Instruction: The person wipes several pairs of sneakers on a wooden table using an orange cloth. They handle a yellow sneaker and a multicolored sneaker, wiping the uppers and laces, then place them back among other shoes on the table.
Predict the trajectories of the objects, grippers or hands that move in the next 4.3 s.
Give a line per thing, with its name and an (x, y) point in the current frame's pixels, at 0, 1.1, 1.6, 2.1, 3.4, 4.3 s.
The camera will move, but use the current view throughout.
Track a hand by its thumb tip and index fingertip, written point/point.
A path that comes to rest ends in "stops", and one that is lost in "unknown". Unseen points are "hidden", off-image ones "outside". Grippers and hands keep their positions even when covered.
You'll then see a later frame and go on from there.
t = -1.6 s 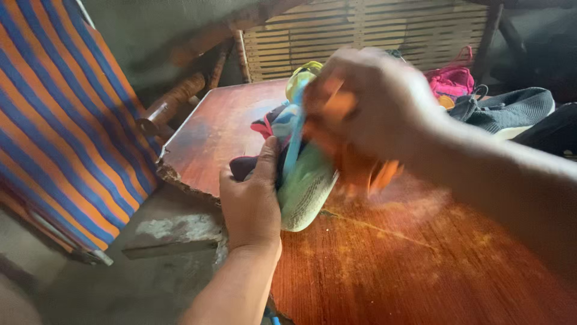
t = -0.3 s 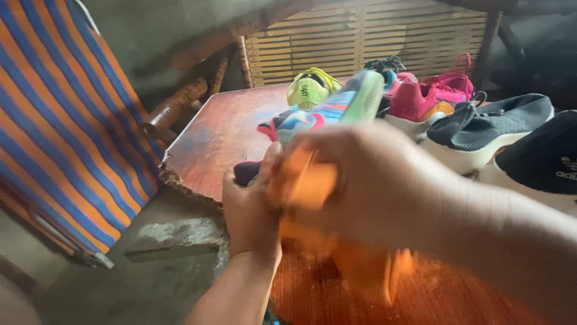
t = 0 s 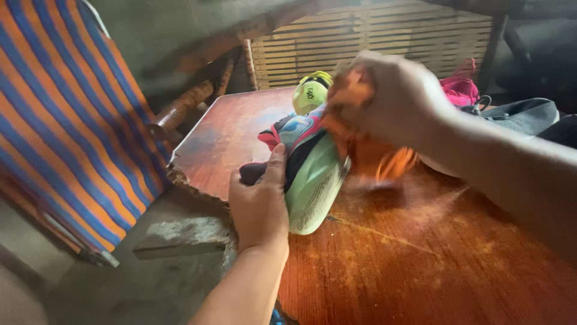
multicolored sneaker with mint green sole: (305, 162) (306, 167) (303, 170) (354, 97) (310, 163) (310, 162)
orange cloth: (365, 140) (366, 129) (362, 156) (327, 200) (373, 118) (374, 128)
right hand: (336, 111)/(337, 95) (333, 96)/(345, 82) (322, 135)/(330, 108) (291, 179)/(278, 144) (356, 89)/(366, 67) (341, 100)/(355, 79)

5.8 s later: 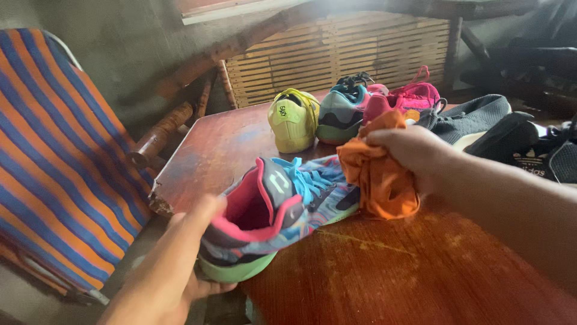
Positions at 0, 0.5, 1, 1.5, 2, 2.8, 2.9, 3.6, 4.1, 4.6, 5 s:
multicolored sneaker with mint green sole: (279, 209) (259, 181) (285, 192) (290, 194) (291, 182) (296, 186) (295, 181) (292, 183) (302, 207) (293, 182) (297, 203)
orange cloth: (379, 172) (363, 144) (324, 170) (310, 147) (365, 138) (356, 145) (367, 140) (359, 148) (229, 169) (356, 145) (257, 167)
left hand: (217, 199)/(221, 213) (241, 212)/(172, 154) (276, 214)/(227, 179) (284, 224)/(228, 186) (285, 221)/(229, 185) (286, 223)/(233, 186) (286, 220)/(232, 182) (285, 221)/(230, 183) (288, 222)/(234, 186) (284, 219)/(238, 191) (292, 209)/(238, 192)
right hand: (366, 138)/(359, 140) (334, 112)/(331, 111) (277, 156)/(270, 107) (277, 124)/(283, 118) (331, 104)/(349, 90) (319, 126)/(326, 102) (338, 103)/(341, 96) (317, 114)/(327, 99) (239, 188)/(217, 143) (317, 113)/(323, 89) (253, 181)/(246, 145)

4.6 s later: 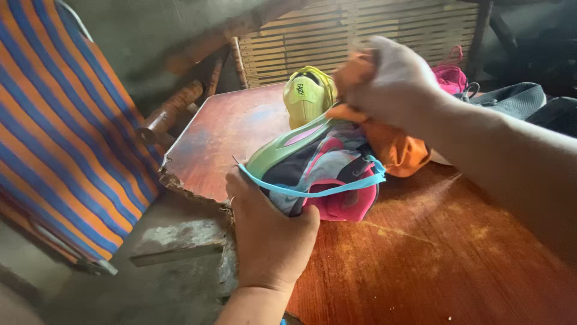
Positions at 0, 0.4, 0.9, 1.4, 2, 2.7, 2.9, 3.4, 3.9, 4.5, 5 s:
multicolored sneaker with mint green sole: (316, 164) (319, 186) (316, 174) (314, 162) (317, 178) (320, 189) (320, 173) (323, 166) (295, 170) (298, 182) (304, 166)
orange cloth: (383, 131) (281, 145) (334, 137) (386, 129) (332, 150) (268, 139) (370, 139) (399, 134) (361, 138) (253, 140) (363, 132)
left hand: (304, 201)/(258, 169) (313, 191)/(258, 170) (311, 199)/(263, 169) (311, 195)/(268, 169) (312, 199)/(256, 160) (305, 203)/(259, 168) (314, 200)/(261, 169) (326, 197)/(265, 167) (287, 194)/(229, 178) (281, 198)/(241, 182) (300, 194)/(250, 178)
right hand: (345, 94)/(353, 69) (276, 159)/(270, 122) (296, 120)/(299, 99) (357, 93)/(351, 89) (300, 137)/(302, 99) (268, 156)/(265, 120) (328, 108)/(332, 75) (374, 90)/(367, 83) (325, 106)/(339, 83) (261, 157)/(253, 122) (328, 92)/(332, 89)

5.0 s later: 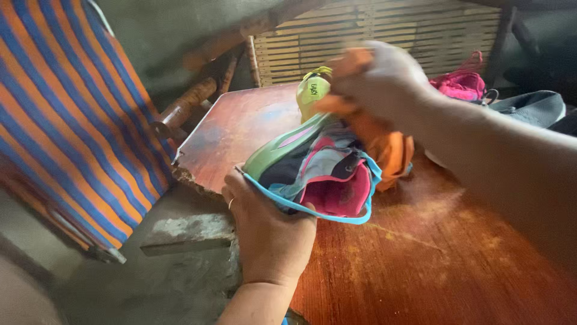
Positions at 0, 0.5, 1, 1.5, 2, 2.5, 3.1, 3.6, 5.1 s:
multicolored sneaker with mint green sole: (314, 162) (313, 162) (335, 128) (313, 164) (345, 122) (316, 173) (313, 164) (317, 157) (304, 144)
orange cloth: (374, 131) (380, 130) (235, 174) (371, 132) (265, 171) (325, 149) (383, 137) (385, 161) (335, 183)
left hand: (308, 190)/(260, 172) (309, 191)/(258, 174) (306, 192)/(290, 176) (316, 185)/(254, 166) (318, 192)/(271, 155) (308, 196)/(251, 166) (316, 196)/(249, 160) (314, 178)/(258, 143) (254, 137)/(253, 138)
right hand: (340, 90)/(344, 87) (348, 96)/(355, 71) (239, 186)/(230, 147) (340, 90)/(361, 69) (264, 184)/(270, 147) (291, 140)/(301, 118) (371, 95)/(376, 82) (380, 130)/(376, 131) (310, 167)/(317, 144)

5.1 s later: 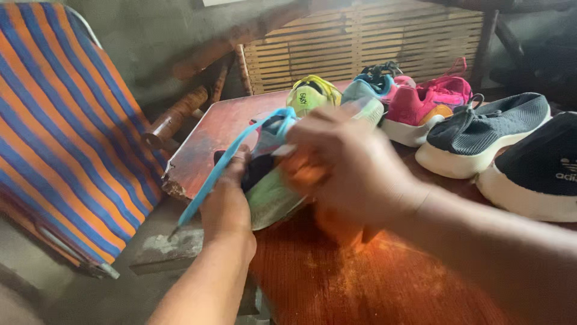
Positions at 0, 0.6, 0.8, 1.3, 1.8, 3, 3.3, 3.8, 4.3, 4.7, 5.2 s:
multicolored sneaker with mint green sole: (293, 153) (282, 157) (304, 136) (273, 161) (274, 161) (281, 157) (279, 160) (307, 142) (313, 136) (294, 126) (348, 89)
orange cloth: (325, 194) (309, 170) (254, 197) (332, 206) (332, 216) (355, 161) (341, 201) (361, 224) (375, 241) (379, 246) (465, 129)
left hand: (241, 149)/(240, 149) (229, 153)/(233, 151) (261, 166)/(260, 155) (228, 148)/(240, 148) (227, 152)/(237, 154) (230, 151)/(239, 157) (249, 151)/(244, 153) (327, 131)/(320, 142) (315, 118)/(299, 122) (254, 55)/(256, 92) (284, 66)/(308, 74)
right hand: (299, 178)/(305, 154) (290, 165)/(295, 135) (248, 208)/(252, 171) (287, 160)/(292, 142) (293, 169)/(298, 133) (319, 119)/(328, 104) (294, 154)/(293, 146) (336, 166)/(333, 133) (361, 187)/(351, 165) (351, 241)/(353, 173) outside

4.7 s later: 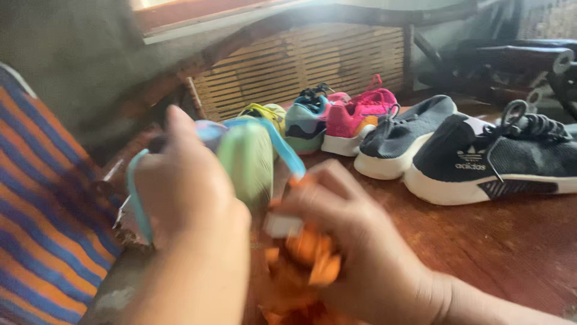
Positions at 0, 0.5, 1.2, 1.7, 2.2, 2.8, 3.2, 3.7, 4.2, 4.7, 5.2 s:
multicolored sneaker with mint green sole: (234, 158) (272, 122) (268, 197) (276, 199) (261, 207) (270, 199) (264, 201) (236, 220) (267, 194) (256, 203) (260, 201)
orange cloth: (302, 262) (344, 154) (345, 216) (343, 223) (324, 230) (343, 196) (333, 203) (253, 199) (345, 181) (292, 196) (322, 217)
left hand: (182, 103)/(194, 132) (208, 111)/(236, 113) (199, 192)/(228, 194) (259, 217)/(209, 214) (262, 213)/(218, 205) (263, 213)/(218, 211) (261, 218)/(222, 213) (264, 213)/(220, 222) (260, 213)/(222, 213) stops
right hand: (282, 261)/(272, 201) (287, 28)/(300, 40) (317, 140)/(324, 113) (301, 179)/(304, 148) (259, 191)/(258, 165) (282, 126)/(291, 115) (291, 172)/(278, 145) (233, 209)/(231, 186) (302, 125)/(303, 124) (256, 174)/(249, 165) (246, 166)/(243, 155)

